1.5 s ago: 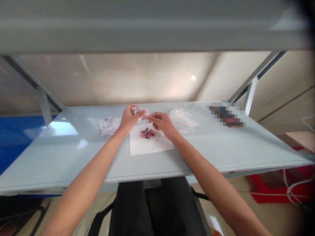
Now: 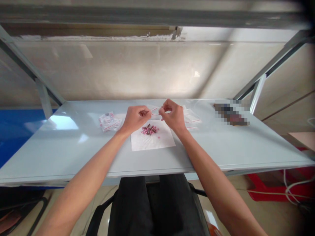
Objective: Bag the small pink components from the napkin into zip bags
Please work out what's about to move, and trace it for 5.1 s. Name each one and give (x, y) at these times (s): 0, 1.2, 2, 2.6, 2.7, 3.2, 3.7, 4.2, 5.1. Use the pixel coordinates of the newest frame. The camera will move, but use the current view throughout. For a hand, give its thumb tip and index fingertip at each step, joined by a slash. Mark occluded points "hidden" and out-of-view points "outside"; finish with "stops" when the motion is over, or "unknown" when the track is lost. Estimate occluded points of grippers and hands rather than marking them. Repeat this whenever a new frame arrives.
small clear zip bag: (155, 113) (143, 114) (146, 110) (179, 112) (178, 112) (152, 110) (144, 114) (142, 114) (177, 113)
left hand: (150, 113)/(151, 116) (140, 113)/(139, 109) (140, 117)/(139, 114) (114, 115)/(113, 115) (114, 114)/(114, 114) (139, 113)/(140, 112) (134, 111)/(135, 109) (135, 111)/(133, 113) (117, 118)/(119, 115)
right hand: (161, 110)/(164, 111) (151, 120)/(151, 119) (156, 119)/(157, 122) (188, 110)/(185, 107) (186, 112)/(183, 107) (165, 111)/(159, 103) (152, 119)/(152, 123) (152, 120)/(151, 124) unknown

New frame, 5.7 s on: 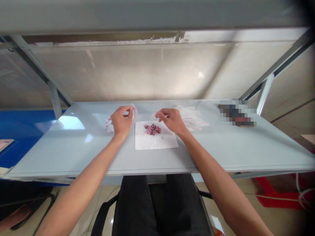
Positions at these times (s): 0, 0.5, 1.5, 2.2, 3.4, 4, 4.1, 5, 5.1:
small clear zip bag: (132, 113) (154, 113) (155, 108) (148, 113) (147, 114) (161, 105) (175, 107) hidden hidden
left hand: (132, 110)/(134, 107) (154, 111)/(154, 111) (148, 106)/(148, 104) (145, 112)/(144, 106) (141, 104)/(139, 106) (124, 111)/(124, 114) (122, 111)/(122, 114) (124, 111)/(123, 113) (125, 107)/(124, 109)
right hand: (160, 113)/(158, 116) (155, 110)/(157, 117) (161, 110)/(165, 106) (155, 119)/(156, 119) (154, 120)/(156, 121) (169, 109)/(169, 108) (180, 107)/(180, 105) (163, 109)/(160, 113) (158, 111)/(156, 115)

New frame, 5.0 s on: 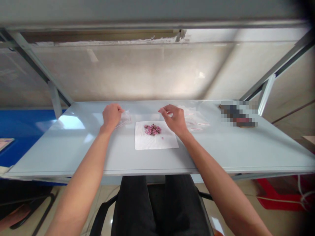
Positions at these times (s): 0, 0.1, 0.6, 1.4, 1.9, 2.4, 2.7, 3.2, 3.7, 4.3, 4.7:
small clear zip bag: (125, 119) (126, 114) (137, 111) (150, 116) (148, 113) (150, 107) (146, 110) (143, 114) (144, 115) stops
left hand: (123, 110)/(122, 112) (124, 106)/(124, 109) (134, 104)/(133, 107) (151, 114)/(150, 115) (145, 111)/(146, 114) (145, 107)/(141, 102) (141, 109)/(136, 104) (141, 110)/(138, 105) (141, 108)/(142, 107) (147, 124)/(145, 120) (146, 126)/(146, 119)
right hand: (163, 108)/(160, 112) (157, 111)/(155, 114) (143, 112)/(146, 116) (150, 112)/(152, 118) (153, 112)/(156, 118) (157, 106)/(157, 108) (157, 108)/(154, 110) (151, 117)/(153, 121) (152, 122)/(152, 124) (152, 123)/(157, 125) (153, 121)/(156, 125)

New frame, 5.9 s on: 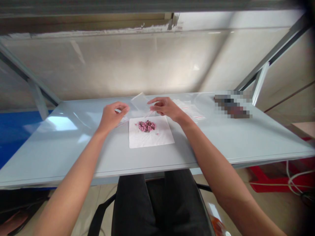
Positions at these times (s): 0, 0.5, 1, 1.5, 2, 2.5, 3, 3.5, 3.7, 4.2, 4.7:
small clear zip bag: (141, 104) (173, 108) hidden hidden hidden hidden hidden hidden hidden hidden hidden
small clear zip bag: hidden (121, 117) (122, 108) (136, 106) (140, 113) (137, 110) (136, 105) (140, 111) (143, 117) stops
left hand: (129, 111)/(129, 109) (116, 112)/(116, 112) (115, 104)/(114, 106) (128, 105)/(124, 104) (142, 113)/(141, 117) (133, 112)/(134, 116) (130, 103)/(127, 98) (137, 113)/(134, 106) (138, 123)/(136, 112) (135, 118)/(134, 110) (136, 115)/(135, 108)

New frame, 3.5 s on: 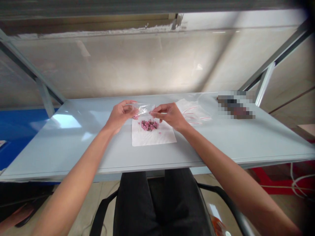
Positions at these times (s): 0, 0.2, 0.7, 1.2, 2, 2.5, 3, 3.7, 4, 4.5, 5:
small clear zip bag: (143, 110) (146, 117) (145, 118) (145, 117) (148, 115) (148, 114) (148, 110) hidden hidden hidden hidden
pile of empty clear zip bags: (192, 112) (192, 112) (192, 112) (192, 112) (192, 112) (192, 112) (192, 112) (193, 110) (202, 113) stops
left hand: (140, 113)/(137, 106) (141, 122)/(139, 112) (138, 117)/(138, 110) (139, 114)/(138, 107) (144, 123)/(142, 122) (145, 125)/(145, 121) (144, 123)/(143, 118) (132, 118)/(136, 117) (130, 118)/(135, 118) (143, 120)/(150, 113) (138, 102)/(139, 104)
right hand: (150, 114)/(154, 115) (153, 120)/(155, 109) (154, 120)/(156, 115) (154, 119)/(158, 118) (155, 119)/(159, 119) (156, 119)/(159, 118) (156, 117)/(160, 117) (175, 112)/(172, 107) (187, 115)/(182, 112) (175, 102)/(170, 99) (151, 108)/(151, 115)

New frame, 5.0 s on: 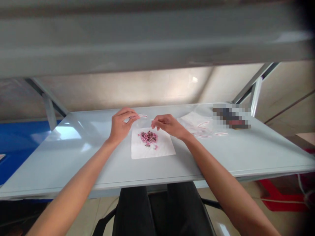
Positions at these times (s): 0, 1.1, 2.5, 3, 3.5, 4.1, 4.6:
small clear zip bag: (143, 123) (142, 135) stops
left hand: (139, 118)/(140, 120) (144, 132)/(146, 128) (144, 132)/(143, 128) (144, 133)/(143, 129) (144, 132)/(143, 128) (142, 131)/(142, 128) (145, 132)/(144, 127)
right hand: (152, 124)/(151, 130) (146, 131)/(144, 131) (157, 133)/(153, 133) (154, 132)/(151, 131) (158, 130)/(154, 129) (156, 134)/(153, 132) (154, 128)/(150, 126)

